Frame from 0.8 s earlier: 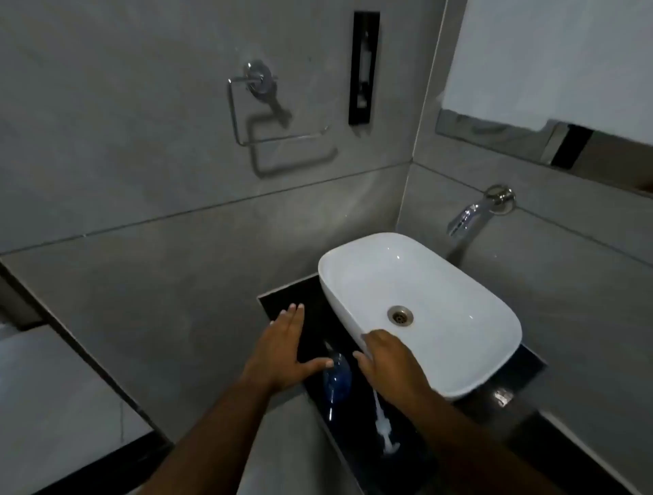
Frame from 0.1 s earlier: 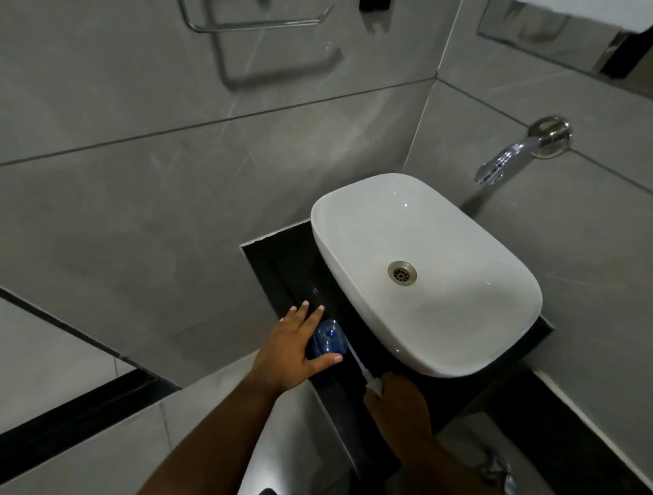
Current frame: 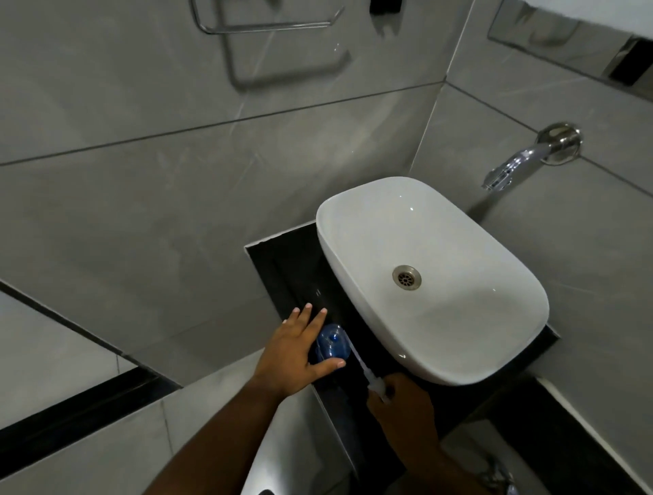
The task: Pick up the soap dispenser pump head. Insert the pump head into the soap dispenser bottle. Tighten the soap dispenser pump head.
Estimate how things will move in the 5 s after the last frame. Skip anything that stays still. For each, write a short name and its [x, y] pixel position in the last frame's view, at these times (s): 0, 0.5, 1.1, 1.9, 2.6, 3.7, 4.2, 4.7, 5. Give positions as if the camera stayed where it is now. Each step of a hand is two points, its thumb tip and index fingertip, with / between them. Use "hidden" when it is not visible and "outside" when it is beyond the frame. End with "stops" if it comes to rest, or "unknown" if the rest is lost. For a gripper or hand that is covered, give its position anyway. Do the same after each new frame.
white soap pump head with tube: [377, 387] [386, 334] [339, 329] stops
right hand: [370, 390]/[379, 397] [376, 338]/[383, 321] [332, 340]/[333, 322] [337, 339]/[338, 338] [330, 338]/[334, 304] [356, 337]/[346, 326] [340, 337]/[335, 325] [335, 338]/[336, 323] [334, 339]/[338, 329]

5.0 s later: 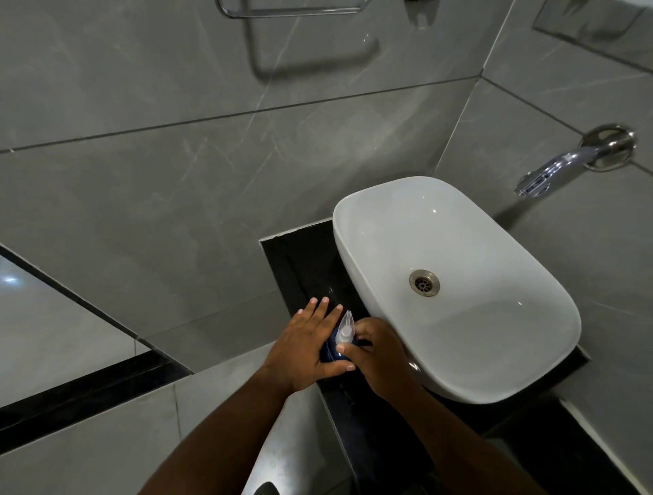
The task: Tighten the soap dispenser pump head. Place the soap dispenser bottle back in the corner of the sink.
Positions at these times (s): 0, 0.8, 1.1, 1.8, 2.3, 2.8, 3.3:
left hand: [353, 362]/[339, 304] [352, 362]/[338, 304] [352, 362]/[337, 305] [354, 361]/[338, 305] [355, 361]/[337, 306] [356, 363]/[335, 310] [357, 372]/[336, 320]
right hand: [343, 343]/[348, 333] [339, 342]/[342, 329] [336, 343]/[345, 332] [347, 335]/[337, 319] [342, 340]/[345, 329] [341, 343]/[338, 312] [349, 346]/[346, 329]

